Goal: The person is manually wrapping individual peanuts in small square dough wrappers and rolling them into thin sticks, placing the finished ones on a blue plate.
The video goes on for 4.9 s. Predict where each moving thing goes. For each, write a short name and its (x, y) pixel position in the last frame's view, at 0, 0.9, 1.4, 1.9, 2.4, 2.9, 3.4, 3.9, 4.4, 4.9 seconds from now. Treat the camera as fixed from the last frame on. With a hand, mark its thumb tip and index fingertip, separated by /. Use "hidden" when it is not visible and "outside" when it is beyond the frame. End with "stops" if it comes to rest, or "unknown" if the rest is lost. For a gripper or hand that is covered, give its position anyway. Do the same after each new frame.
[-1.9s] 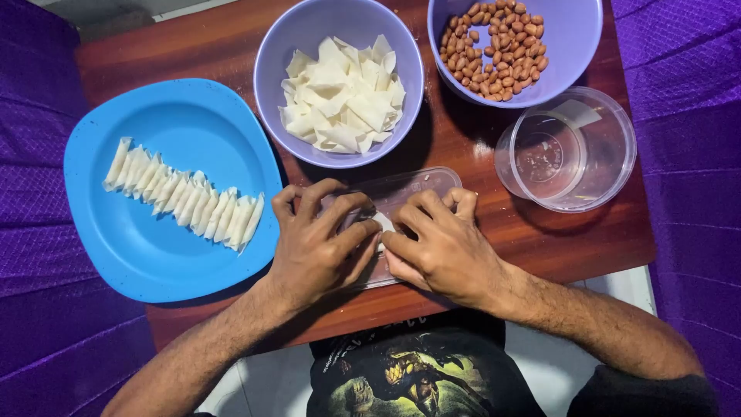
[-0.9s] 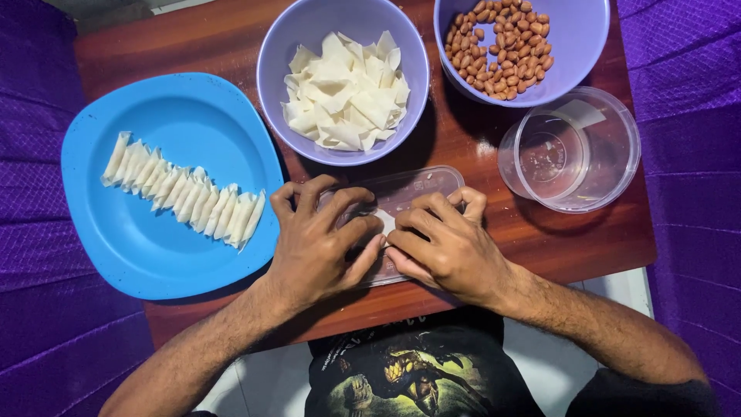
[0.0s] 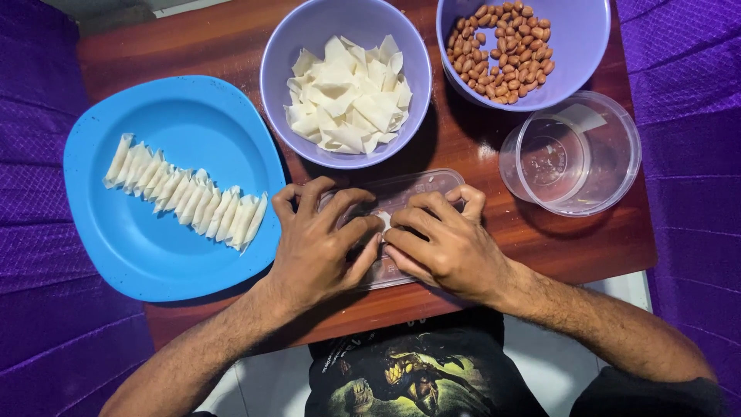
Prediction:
rolled dough wrapper stick: (383, 222) (383, 218) (382, 212) (380, 209) (381, 210) (380, 211) (386, 208) (427, 242) (444, 237) (427, 236)
left hand: (376, 231)/(375, 223) (374, 226)/(375, 218) (373, 221)/(375, 214) (374, 215)/(376, 211) (372, 219)/(375, 212) (371, 217)/(373, 214) (377, 218)/(384, 204) (433, 290)/(436, 257) (448, 250)/(458, 236) (424, 250)/(432, 243)
right hand: (386, 239)/(389, 237) (387, 227)/(387, 225) (388, 223)/(383, 218) (385, 219)/(385, 214) (388, 216)/(381, 207) (385, 215)/(384, 211) (390, 214)/(395, 212) (437, 250)/(448, 237) (471, 255)/(497, 220) (526, 205)/(582, 155)

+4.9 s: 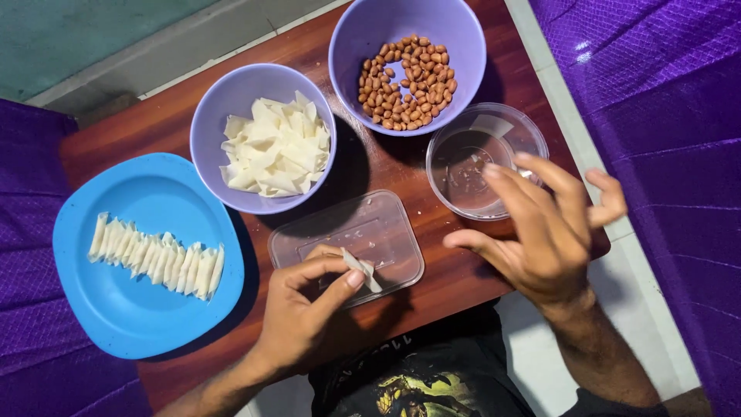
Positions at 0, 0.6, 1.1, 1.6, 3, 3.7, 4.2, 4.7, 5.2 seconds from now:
rolled dough wrapper stick: (361, 270) (359, 271) (346, 274) (345, 276) (326, 272) (316, 278) (278, 318) (152, 360) (81, 289)
left hand: (358, 284)/(368, 275) (352, 285)/(363, 284) (341, 288)/(351, 286) (338, 289)/(348, 286) (323, 285)/(335, 285) (314, 291)/(324, 284) (283, 328)/(277, 313) (162, 368)/(146, 361) (69, 297)/(60, 294)
right hand: (444, 227)/(487, 173) (387, 287)/(383, 275) (379, 289)/(376, 274) (371, 282)/(366, 246) (364, 277)/(347, 242) (325, 302)/(325, 261) (308, 321)/(288, 309) (168, 361)/(154, 360) (99, 279)/(90, 284)

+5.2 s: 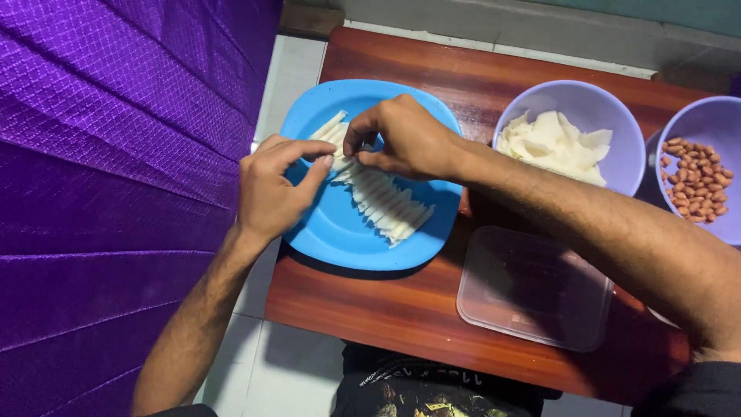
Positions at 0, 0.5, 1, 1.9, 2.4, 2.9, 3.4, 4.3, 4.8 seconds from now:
square white dough wrapper: hidden hidden hidden hidden hidden hidden hidden (602, 124) (620, 138)
folded white dough wrapper piece: hidden hidden hidden (619, 128) (603, 129) (729, 202) (655, 175) hidden hidden
left hand: (327, 156)/(331, 150) (327, 163)/(335, 157) (346, 166)/(347, 157) (530, 178)/(559, 144) (510, 157)/(511, 152) (560, 152)/(550, 137) (540, 177)/(567, 145) (582, 136)/(592, 136) (611, 166)/(628, 101)
right hand: (360, 159)/(352, 158) (368, 152)/(355, 157) (502, 110)/(475, 93) (624, 149)/(624, 131) (612, 153)/(608, 138) (680, 148)/(667, 125) (653, 193)/(648, 177) (644, 158)/(632, 154) (620, 178)/(633, 110)

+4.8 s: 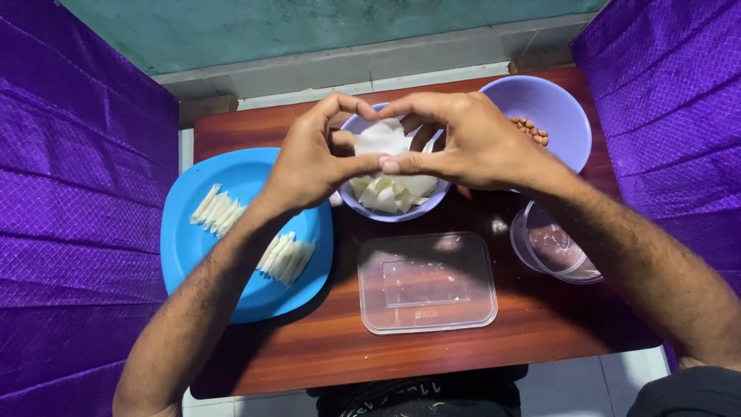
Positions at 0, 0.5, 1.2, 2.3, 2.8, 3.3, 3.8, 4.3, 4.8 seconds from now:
square white dough wrapper: (381, 141) (397, 169) (415, 226) (414, 256) (415, 256) (416, 253) (434, 230) (427, 244) (418, 263)
left hand: (388, 164)/(377, 111) (395, 197)/(389, 115) (419, 234)/(407, 194) (393, 279)/(402, 279) (386, 282)/(399, 281) (401, 278)/(404, 269) (404, 284)/(412, 277) (417, 286)/(424, 260) (401, 281)/(408, 258)
right hand: (388, 173)/(381, 117) (419, 147)/(414, 161) (429, 238)/(422, 232) (416, 274)/(416, 223) (424, 267)/(417, 257) (436, 280)/(417, 257) (444, 250)/(436, 236) (437, 265)/(429, 227) (433, 282)/(418, 242)

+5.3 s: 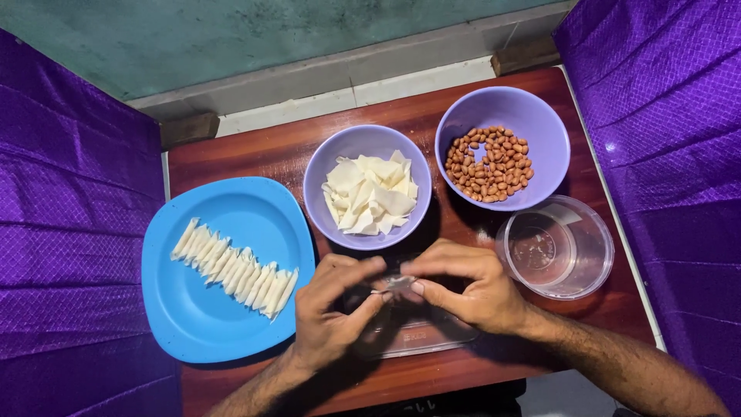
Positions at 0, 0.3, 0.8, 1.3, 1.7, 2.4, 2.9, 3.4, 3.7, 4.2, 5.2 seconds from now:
square white dough wrapper: (396, 285) (393, 284) (391, 276) (395, 290) (405, 291) (408, 303) (399, 291) (409, 295) (402, 297) (405, 290) (409, 281)
left hand: (382, 299)/(379, 262) (383, 310)/(388, 295) (394, 310)/(387, 292) (392, 312)/(377, 274) (387, 301)/(376, 275) (393, 311)/(388, 279) (379, 298)/(366, 268) (396, 312)/(398, 279) (396, 310)/(393, 302) (391, 310)/(388, 303) (391, 306)/(388, 303)
right hand: (422, 290)/(405, 273) (424, 304)/(409, 289) (418, 313)/(408, 294) (406, 327)/(411, 295) (412, 300)/(395, 292) (404, 317)/(413, 313) (418, 295)/(415, 292) (412, 304)/(409, 294) (412, 311)/(408, 299) (420, 288)/(411, 276) (427, 283)/(419, 247)

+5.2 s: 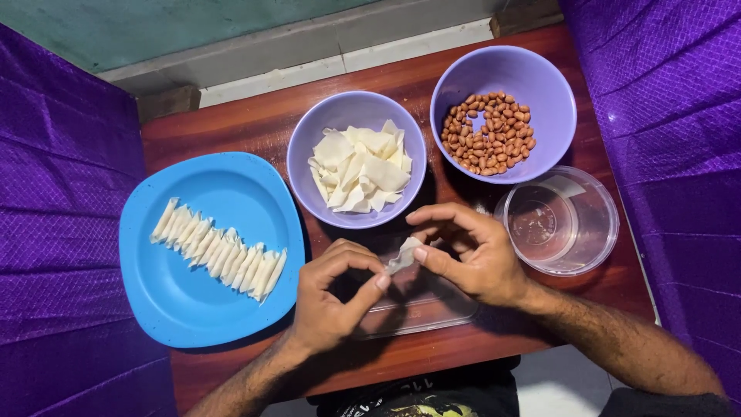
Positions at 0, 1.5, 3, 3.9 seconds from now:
square white dough wrapper: (403, 256) (395, 253) (410, 291) (424, 279)
left hand: (384, 282)/(381, 278) (376, 270)/(370, 247) (386, 302)/(400, 281) (415, 316)/(415, 289)
right hand: (422, 257)/(413, 220) (414, 268)/(402, 245) (415, 277)/(416, 260) (482, 186)/(480, 179)

